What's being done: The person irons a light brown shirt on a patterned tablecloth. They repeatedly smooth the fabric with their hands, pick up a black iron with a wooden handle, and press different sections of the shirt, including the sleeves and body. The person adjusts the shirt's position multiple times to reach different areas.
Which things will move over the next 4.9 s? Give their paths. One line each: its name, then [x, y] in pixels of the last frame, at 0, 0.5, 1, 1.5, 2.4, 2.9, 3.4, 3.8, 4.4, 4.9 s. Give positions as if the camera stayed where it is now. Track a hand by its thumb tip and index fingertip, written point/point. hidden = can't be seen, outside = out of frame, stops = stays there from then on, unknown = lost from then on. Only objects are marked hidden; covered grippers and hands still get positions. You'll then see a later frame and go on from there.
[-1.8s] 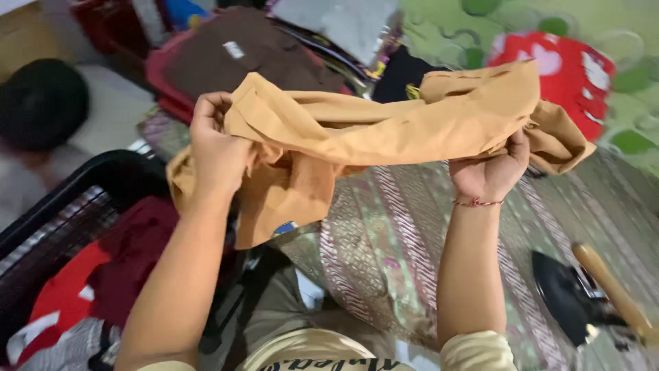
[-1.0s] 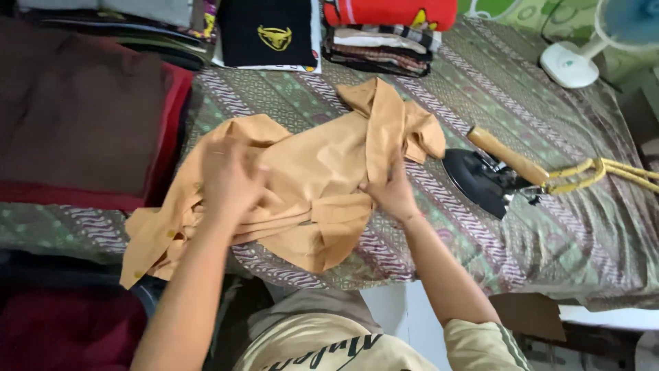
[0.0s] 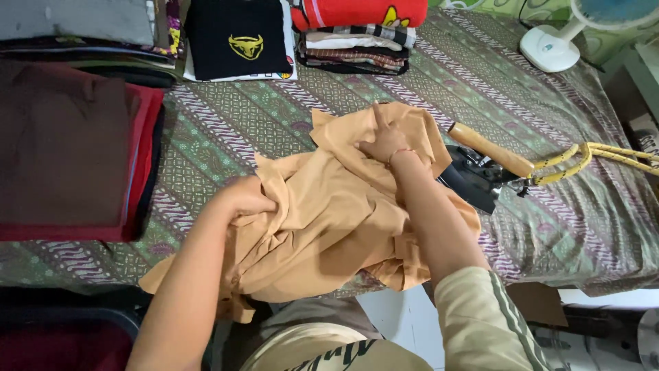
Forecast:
light brown shirt: [324, 211] [307, 163] [300, 178] [302, 183] [311, 181] [310, 176] [316, 175] [319, 186] [314, 195] [317, 190]
left hand: [282, 213]/[263, 199] [231, 92]/[204, 48] [243, 203]/[220, 176] [207, 200]/[193, 183] [292, 223]/[287, 230] [273, 147]/[266, 146] [268, 107]/[268, 114] [309, 129]/[306, 123] [308, 255]/[275, 194] [255, 134]/[237, 113]
right hand: [356, 147]/[375, 104] [390, 68]/[401, 53] [381, 230]/[372, 200] [391, 189]/[397, 181] [384, 239]/[383, 232] [352, 132]/[353, 126] [363, 133]/[365, 135] [382, 199]/[379, 171] [362, 157]/[357, 132] [340, 159]/[343, 150]

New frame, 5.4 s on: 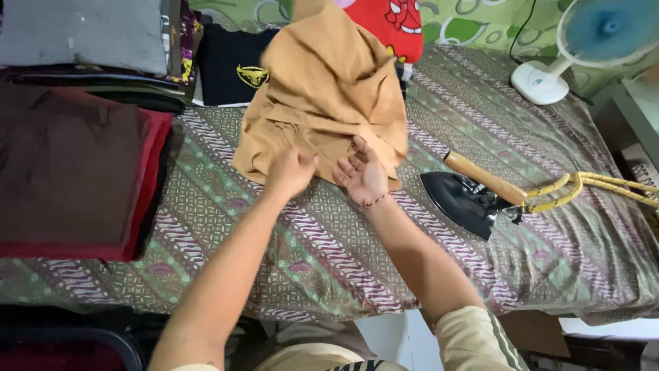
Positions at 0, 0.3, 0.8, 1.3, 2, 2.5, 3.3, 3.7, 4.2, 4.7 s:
light brown shirt: [324, 103] [318, 103] [326, 104] [299, 137] [300, 145] [297, 174] [317, 97] [308, 149] [304, 161] [304, 166]
left hand: [320, 162]/[309, 164] [331, 182]/[319, 169] [290, 129]/[311, 131] [227, 159]/[238, 159] [245, 160]/[247, 161] [260, 186]/[243, 185] [246, 112]/[221, 88] [247, 199]/[222, 189] [245, 235]/[238, 237] [244, 257]/[234, 252]
right hand: [366, 142]/[356, 138] [361, 145]/[371, 133] [390, 167]/[389, 153] [363, 197]/[370, 180] [356, 204]/[355, 199] [361, 183]/[377, 156] [413, 109]/[447, 58] [384, 199]/[403, 166] [420, 218]/[418, 198] [415, 216]/[414, 203]

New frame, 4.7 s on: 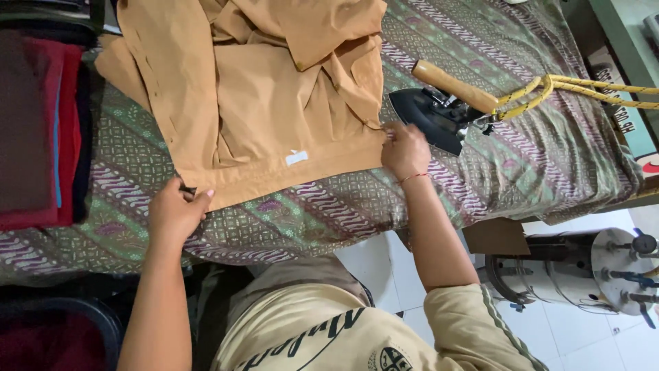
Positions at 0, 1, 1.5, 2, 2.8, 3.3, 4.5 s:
light brown shirt: [263, 93] [259, 97] [251, 100] [252, 109] [245, 100] [241, 98] [251, 93]
black iron with wooden handle: [440, 110] [439, 142] [348, 173] [398, 160] [336, 172] [290, 184] [246, 198]
left hand: [207, 200]/[196, 196] [202, 191]/[203, 203] [190, 192]/[185, 201] [190, 193]/[190, 200] [185, 174]/[177, 175] [181, 173]/[175, 172] [128, 166]/[127, 164]
right hand: [388, 143]/[386, 130] [454, 126]/[465, 114] [359, 150]/[354, 141] [408, 137]/[413, 121] [349, 150]/[344, 134] [300, 161]/[288, 145] [214, 180]/[223, 166]

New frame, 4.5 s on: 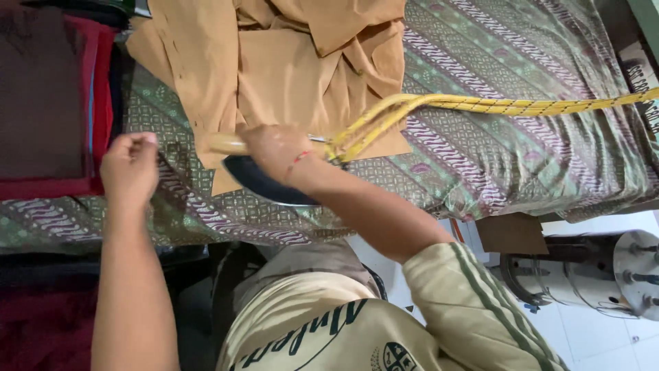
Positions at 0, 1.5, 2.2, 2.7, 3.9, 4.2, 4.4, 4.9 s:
black iron with wooden handle: [270, 173] [230, 172] [239, 167] [294, 170] [346, 168] [269, 180] [244, 181] [370, 144]
left hand: [153, 143]/[151, 142] [127, 130]/[133, 124] [147, 135]/[150, 131] [178, 152]/[176, 149] [199, 156]/[190, 142] [173, 147]/[173, 138] [127, 141]/[131, 136] [194, 153]/[178, 143]
right hand: [238, 157]/[245, 144] [216, 135]/[210, 134] [235, 125]/[228, 117] [288, 135]/[274, 129] [352, 147]/[342, 129] [256, 147]/[250, 142] [222, 154]/[214, 144] [372, 123]/[369, 108]

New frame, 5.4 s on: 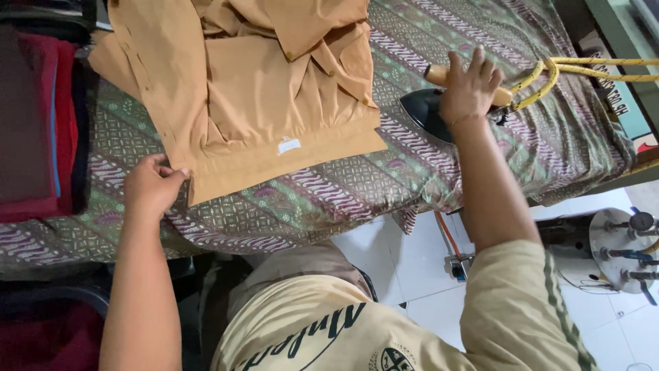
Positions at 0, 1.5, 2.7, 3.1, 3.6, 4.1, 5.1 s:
light brown shirt: [247, 88] [256, 115] [253, 98] [253, 99] [254, 92] [253, 95] [256, 99]
left hand: [185, 176]/[166, 164] [163, 208]/[168, 188] [181, 168]/[178, 162] [170, 176]/[188, 173] [253, 154]/[248, 127] [247, 178]/[250, 171] [201, 175]/[202, 160]
right hand: [453, 78]/[451, 56] [396, 147]/[390, 140] [375, 129]/[377, 121] [383, 142]/[375, 139] [360, 142]/[360, 131] [362, 154]/[358, 152] [369, 155]/[367, 138]

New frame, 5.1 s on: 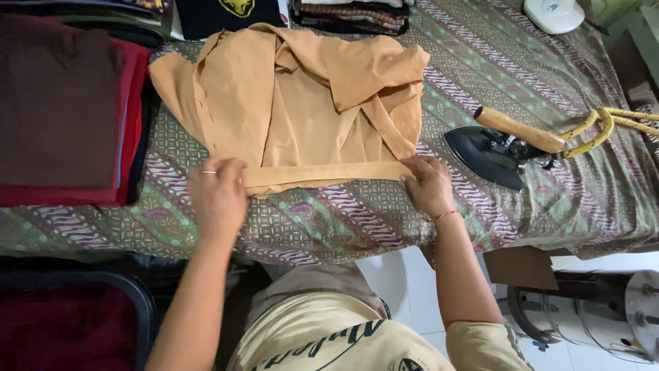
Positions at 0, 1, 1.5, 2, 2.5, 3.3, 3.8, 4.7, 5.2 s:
light brown shirt: [301, 111] [303, 113] [301, 110] [300, 114] [303, 97] [311, 147] [359, 310] [317, 186] [321, 194]
left hand: [241, 177]/[244, 164] [311, 209]/[297, 177] [252, 180]/[250, 172] [229, 207]/[230, 196] [223, 148]/[211, 139] [233, 172]/[239, 160] [150, 354]/[147, 340] [223, 100]/[211, 97] [234, 130]/[206, 126]
right hand: [401, 177]/[401, 160] [352, 190]/[361, 162] [397, 176]/[393, 161] [413, 177]/[414, 169] [419, 132]/[425, 124] [399, 162]/[394, 155] [532, 275]/[531, 280] [413, 109]/[424, 99] [404, 123]/[415, 103]

